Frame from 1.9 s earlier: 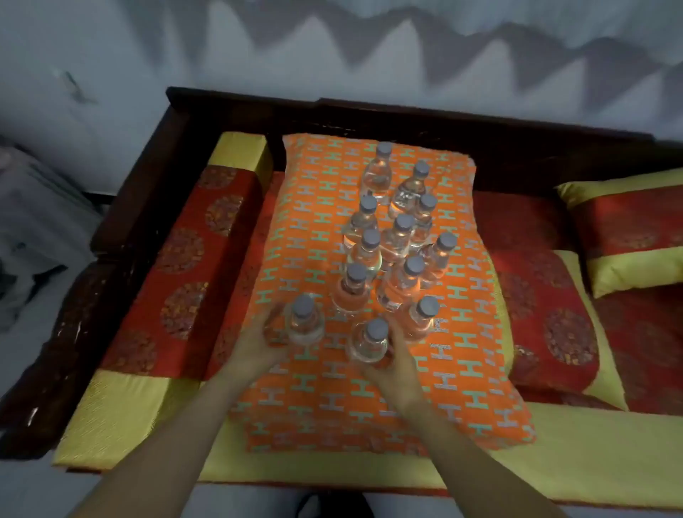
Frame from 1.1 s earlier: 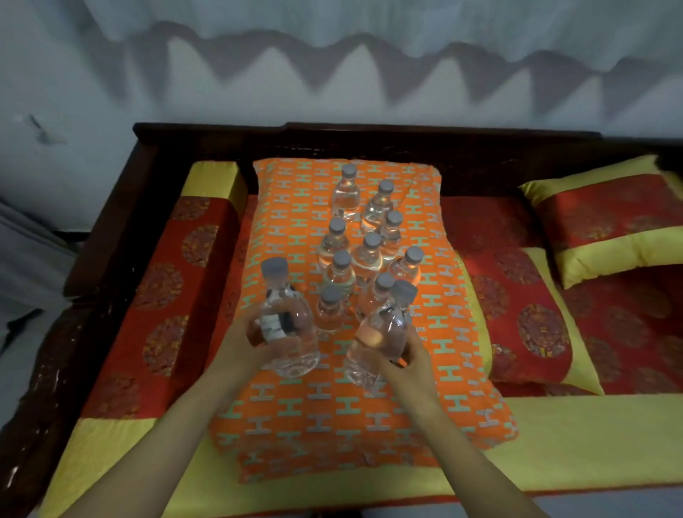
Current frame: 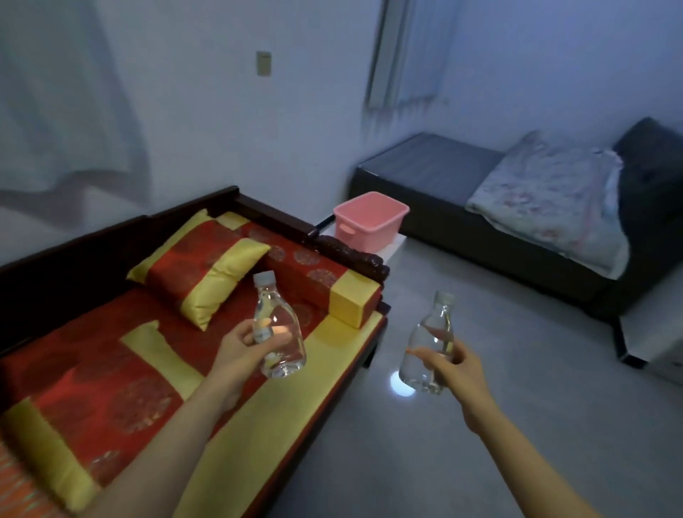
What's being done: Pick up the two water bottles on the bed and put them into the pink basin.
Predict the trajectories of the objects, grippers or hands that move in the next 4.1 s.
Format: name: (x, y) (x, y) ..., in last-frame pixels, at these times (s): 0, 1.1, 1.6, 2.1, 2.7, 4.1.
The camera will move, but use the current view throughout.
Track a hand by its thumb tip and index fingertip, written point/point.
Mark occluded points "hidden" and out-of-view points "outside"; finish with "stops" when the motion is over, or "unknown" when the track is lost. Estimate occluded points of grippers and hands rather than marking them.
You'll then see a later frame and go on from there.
clear water bottle with grey cap: (276, 329) (416, 185) (400, 173) (379, 170) (368, 204) (370, 201)
clear water bottle with grey cap: (429, 345) (490, 191) (447, 167) (409, 166) (380, 203) (380, 196)
left hand: (288, 340)/(279, 327) (416, 198)/(403, 195) (397, 186)/(383, 185) (382, 184)/(367, 184) (374, 214)/(360, 213) (370, 212)/(367, 208)
right hand: (417, 352)/(427, 336) (481, 204)/(484, 198) (440, 182)/(440, 177) (404, 180)/(404, 174) (378, 214)/(378, 207) (384, 202)/(382, 201)

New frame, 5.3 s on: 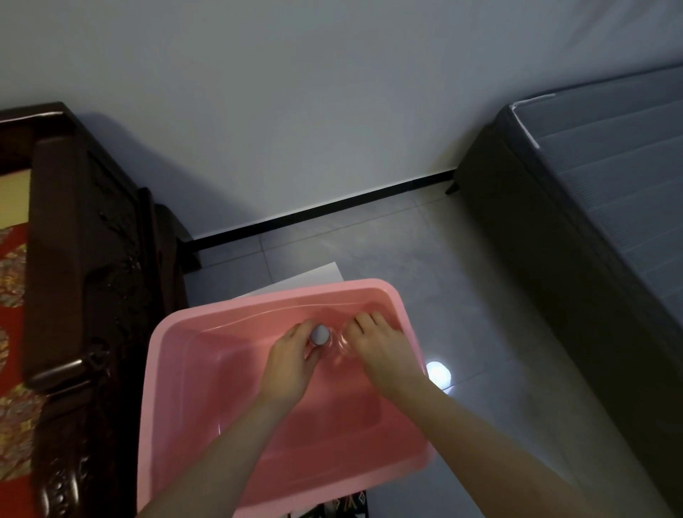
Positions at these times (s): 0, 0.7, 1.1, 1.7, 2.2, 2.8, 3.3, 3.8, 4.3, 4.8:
left hand: (316, 352)/(321, 328) (187, 308)/(171, 273) unknown
right hand: (370, 356)/(359, 342) (377, 262)/(390, 220) unknown

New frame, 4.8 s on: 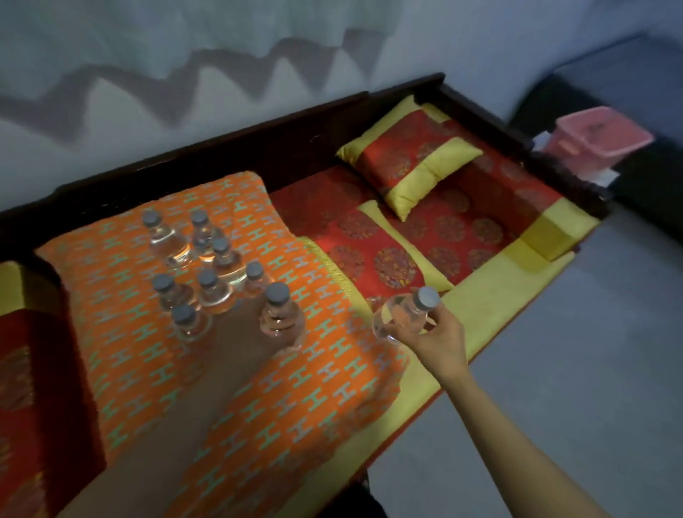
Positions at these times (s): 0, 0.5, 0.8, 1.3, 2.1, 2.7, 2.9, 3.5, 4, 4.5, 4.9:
clear water bottle with grey cap: (281, 315) (479, 280) (594, 260) outside outside (645, 111) (626, 121) (592, 147) (585, 149) (593, 142) (596, 139)
clear water bottle with grey cap: (406, 315) (633, 333) outside outside outside outside outside (626, 141) (620, 145) (630, 140) (634, 134)
left hand: (305, 326)/(288, 306) (537, 302)/(524, 270) (674, 282)/(661, 253) outside outside (679, 102)/(667, 95) (656, 111)/(644, 107) (611, 140)/(602, 132) (602, 145)/(588, 139) (606, 142)/(592, 132) (600, 139)/(596, 133)
right hand: (386, 328)/(405, 302) (623, 339)/(664, 321) outside outside outside outside outside (623, 145)/(621, 137) (616, 148)/(616, 144) (631, 142)/(620, 136) (636, 134)/(628, 136)

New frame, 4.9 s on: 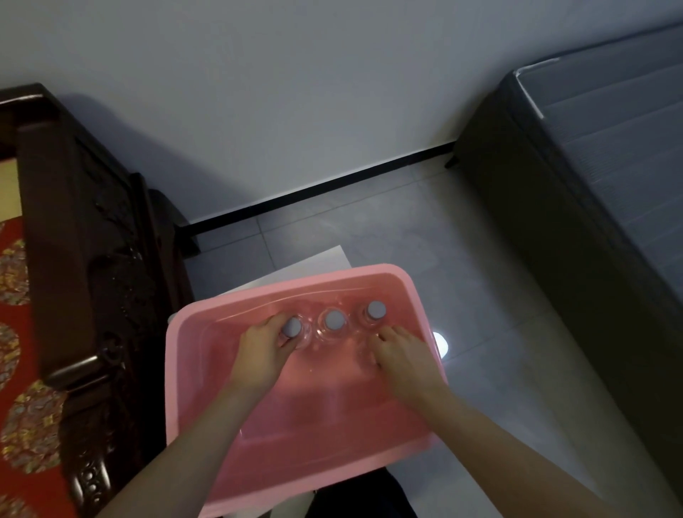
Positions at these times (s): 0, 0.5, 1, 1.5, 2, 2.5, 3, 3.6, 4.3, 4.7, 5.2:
left hand: (299, 337)/(298, 315) (300, 341)/(298, 317) (268, 260)/(258, 238) unknown
right hand: (382, 352)/(372, 342) (401, 359)/(381, 345) (392, 282)/(403, 250) unknown

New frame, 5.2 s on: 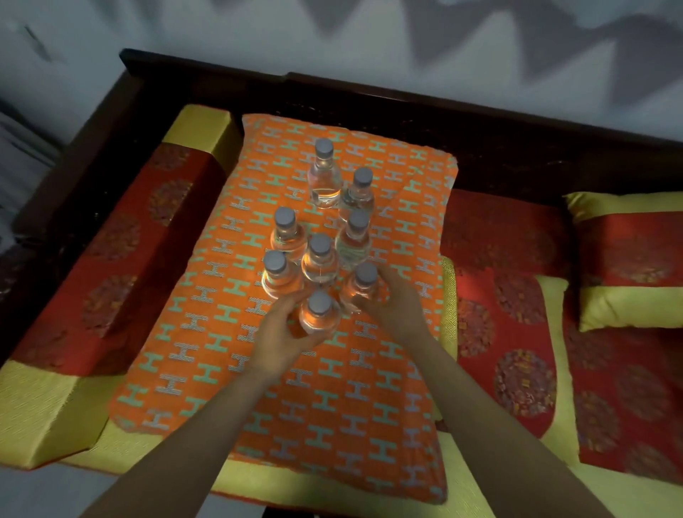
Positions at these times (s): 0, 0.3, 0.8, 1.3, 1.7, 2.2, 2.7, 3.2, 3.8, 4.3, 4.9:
clear water bottle with grey cap: (318, 313) (311, 316) (301, 320) (300, 329) (368, 394) outside outside outside outside outside outside
clear water bottle with grey cap: (361, 287) (364, 294) (368, 299) (415, 333) (535, 452) outside hidden outside hidden outside outside
left hand: (332, 335)/(315, 291) (326, 336)/(312, 295) (319, 344)/(301, 296) (324, 362)/(301, 307) (390, 442)/(381, 374) outside outside outside outside outside outside
right hand: (349, 295)/(359, 264) (354, 305)/(364, 273) (352, 314)/(368, 277) (403, 351)/(428, 313) (529, 487)/(561, 453) outside unknown

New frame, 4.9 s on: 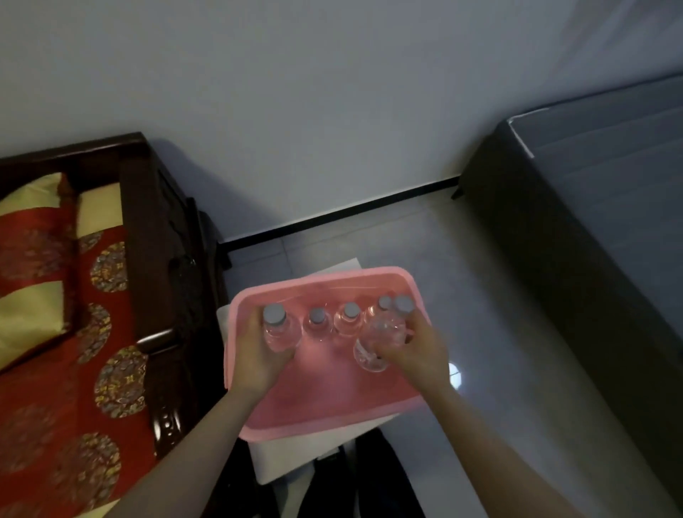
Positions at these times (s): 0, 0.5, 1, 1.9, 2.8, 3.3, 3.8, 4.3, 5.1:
clear water bottle with grey cap: (382, 335) (351, 346) (352, 346) (351, 342) (360, 356) (360, 356) hidden hidden hidden
left hand: (299, 342)/(280, 311) (300, 340)/(281, 324) (304, 338)/(286, 314) (291, 327)/(295, 317) (253, 203)/(234, 175) unknown
right hand: (368, 341)/(388, 317) (352, 360)/(352, 334) (352, 359)/(351, 333) (370, 361)/(360, 348) (377, 213)/(390, 172) outside unknown

